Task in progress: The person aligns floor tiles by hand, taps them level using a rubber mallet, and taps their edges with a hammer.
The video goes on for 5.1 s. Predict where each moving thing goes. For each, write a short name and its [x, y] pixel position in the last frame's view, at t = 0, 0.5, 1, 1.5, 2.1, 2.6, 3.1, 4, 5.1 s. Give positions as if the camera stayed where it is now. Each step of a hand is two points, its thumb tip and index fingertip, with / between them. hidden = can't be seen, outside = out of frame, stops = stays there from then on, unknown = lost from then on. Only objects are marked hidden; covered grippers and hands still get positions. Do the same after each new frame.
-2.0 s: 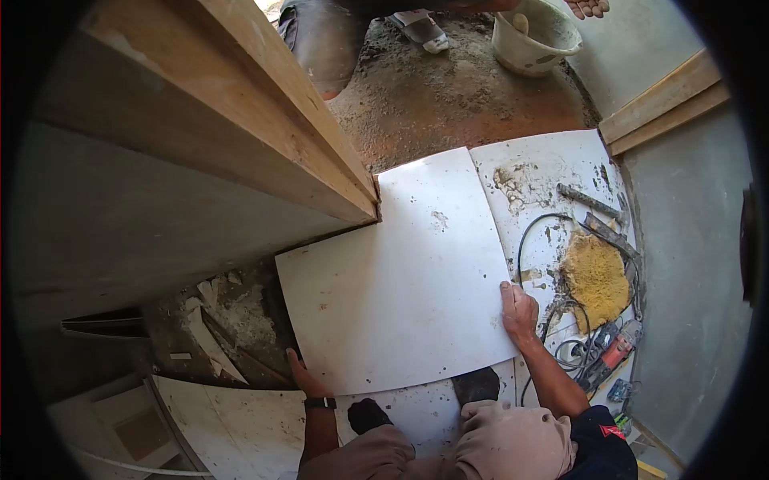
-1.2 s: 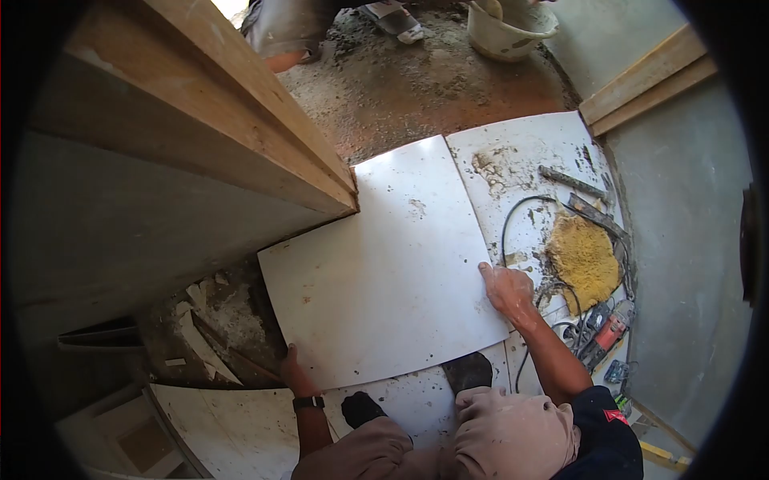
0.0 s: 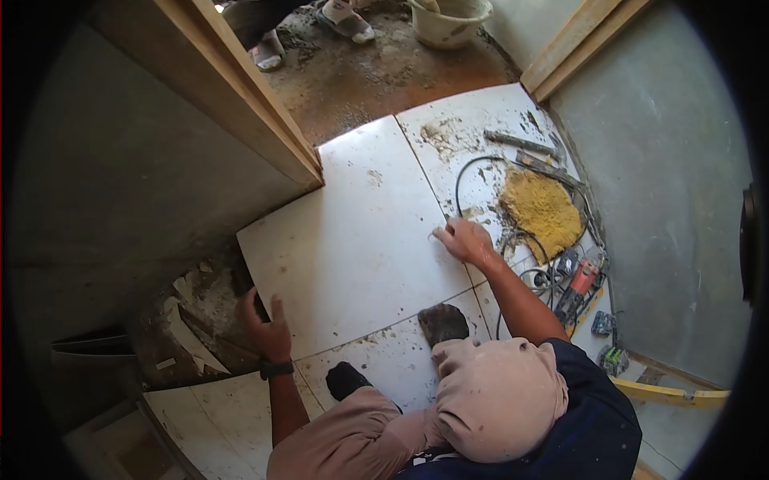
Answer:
rubber mallet with wooden handle: hidden hidden hidden [399, 115] [397, 175] [369, 239] [360, 242] [388, 238] [391, 260]
left hand: [271, 298]/[253, 292] [375, 322]/[345, 287] [374, 325]/[342, 290] [341, 306]/[304, 278] [341, 304]/[303, 276] [337, 296]/[292, 271] unknown
right hand: [436, 233]/[451, 237] [372, 230]/[381, 185] [363, 257]/[367, 216] [353, 242]/[356, 201] [400, 163]/[398, 158] [373, 257]/[383, 257] [357, 259]/[361, 258] [385, 275]/[391, 277] [411, 285]/[419, 277]

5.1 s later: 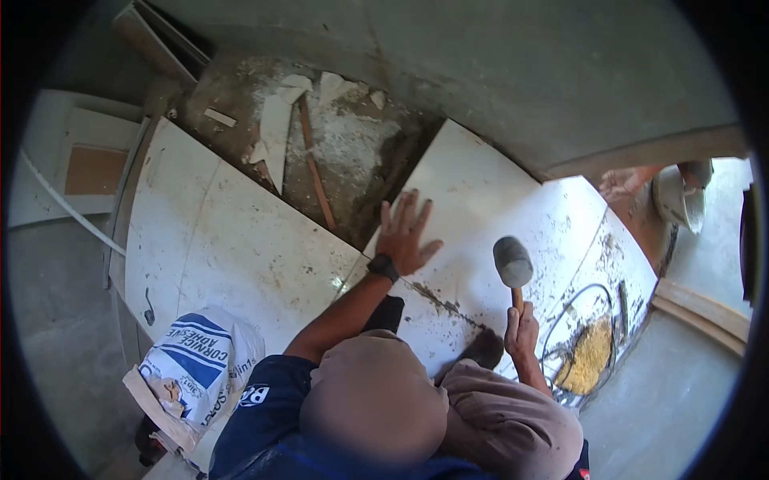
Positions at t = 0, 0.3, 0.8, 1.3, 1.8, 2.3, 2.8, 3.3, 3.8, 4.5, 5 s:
rubber mallet with wooden handle: [514, 280] [504, 271] [492, 267] [505, 222] [478, 232] [473, 244] [453, 244] [444, 223] [450, 231] [509, 248] [517, 301]
left hand: [441, 247]/[430, 204] [427, 232]/[405, 195] unknown
right hand: [510, 311]/[515, 311] [499, 294]/[507, 289] [486, 291]/[494, 286] [497, 253]/[500, 257] [473, 260]/[481, 260] [468, 267]/[477, 264] [454, 263]/[464, 258] [455, 252]/[469, 255] [468, 259]/[482, 258] [512, 283]/[518, 286] [507, 333]/[513, 338]

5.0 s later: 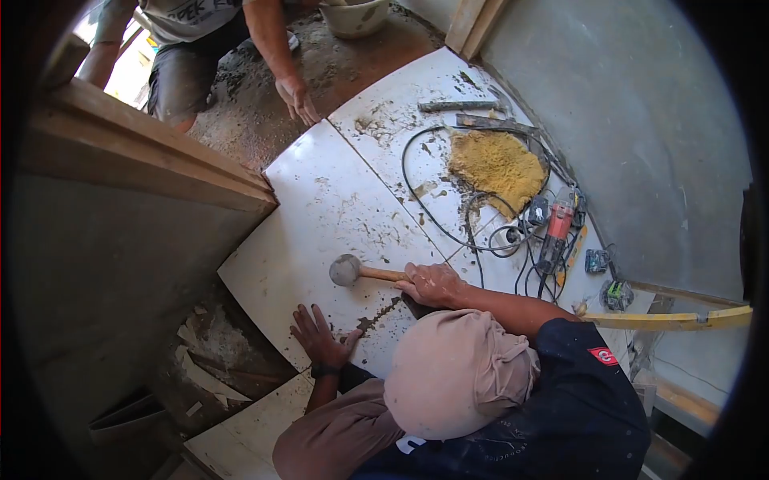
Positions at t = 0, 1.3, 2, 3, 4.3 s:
rubber mallet with wooden handle: [367, 272] [368, 223] [331, 207] [311, 233] [340, 191]
left hand: [357, 332]/[314, 306] [356, 336]/[328, 275] [356, 336]/[327, 275] [355, 336]/[326, 276] [340, 275]/[305, 220]
right hand: [398, 290]/[414, 277] [394, 249]/[400, 249] [370, 235]/[382, 233] [355, 247]/[369, 241] [372, 215]/[390, 215]

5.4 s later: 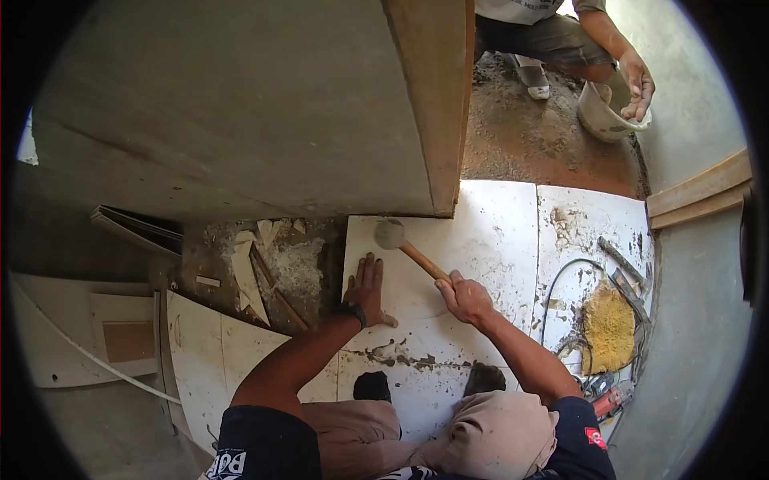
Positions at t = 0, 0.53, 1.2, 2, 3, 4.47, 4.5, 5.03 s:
rubber mallet with wooden handle: [408, 250] [387, 241] [424, 252] [372, 264] [370, 292] [384, 296] [382, 291] [465, 325]
left hand: [394, 327]/[378, 262] [394, 327]/[378, 262] [409, 348]/[397, 281] [409, 354]/[397, 292] [426, 368]/[388, 321] [418, 360]/[379, 312] stops
right hand: [439, 286]/[453, 286] [426, 279]/[443, 279] [455, 288]/[470, 289] [411, 290]/[430, 285] [411, 321]/[426, 315] [421, 313]/[435, 308] [422, 312]/[436, 308] [491, 354]/[503, 349]

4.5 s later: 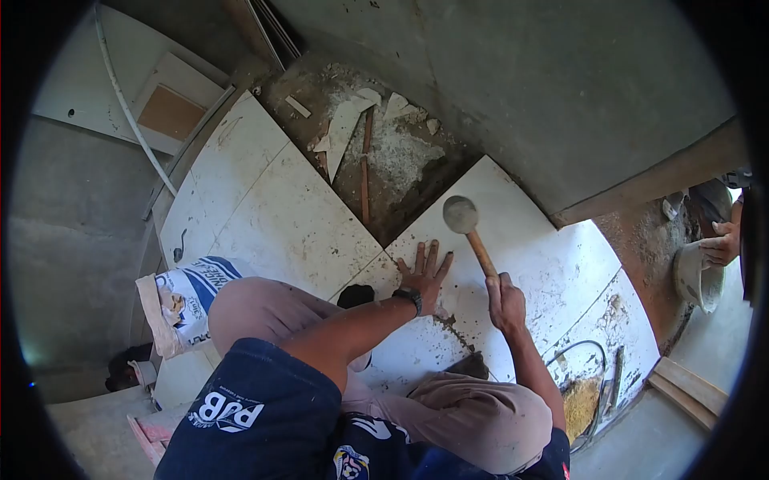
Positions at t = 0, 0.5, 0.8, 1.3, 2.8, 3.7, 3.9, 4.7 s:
rubber mallet with wooden handle: [471, 235] [499, 317] [497, 346] [525, 405] [504, 374] [520, 358] [533, 366] [530, 388]
left hand: [444, 314]/[448, 249] [442, 317]/[447, 254] [442, 315]/[448, 249] [455, 332]/[497, 284] [476, 354]/[524, 314] [475, 354]/[523, 316] unknown
right hand: [490, 279]/[497, 285] [501, 357]/[508, 361] [497, 379]/[502, 381] [509, 415]/[508, 413] [489, 397]/[485, 406] [499, 388]/[493, 396] [511, 386]/[505, 391] [511, 406]/[504, 407]

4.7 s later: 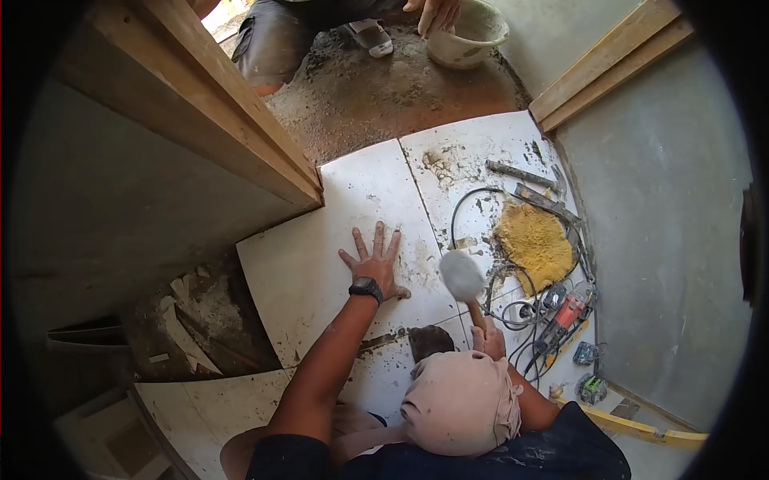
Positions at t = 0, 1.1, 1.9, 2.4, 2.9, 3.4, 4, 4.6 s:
rubber mallet with wooden handle: [469, 294] [465, 331] [502, 322] [455, 308] [435, 315] [391, 279] [313, 263] [427, 304]
right hand: [474, 323]/[477, 325] [471, 356]/[482, 360] [493, 349]/[493, 353] [459, 330]/[464, 328] [450, 341]/[460, 338] [419, 315]/[427, 317] [354, 288]/[373, 283] [379, 292]/[379, 280]

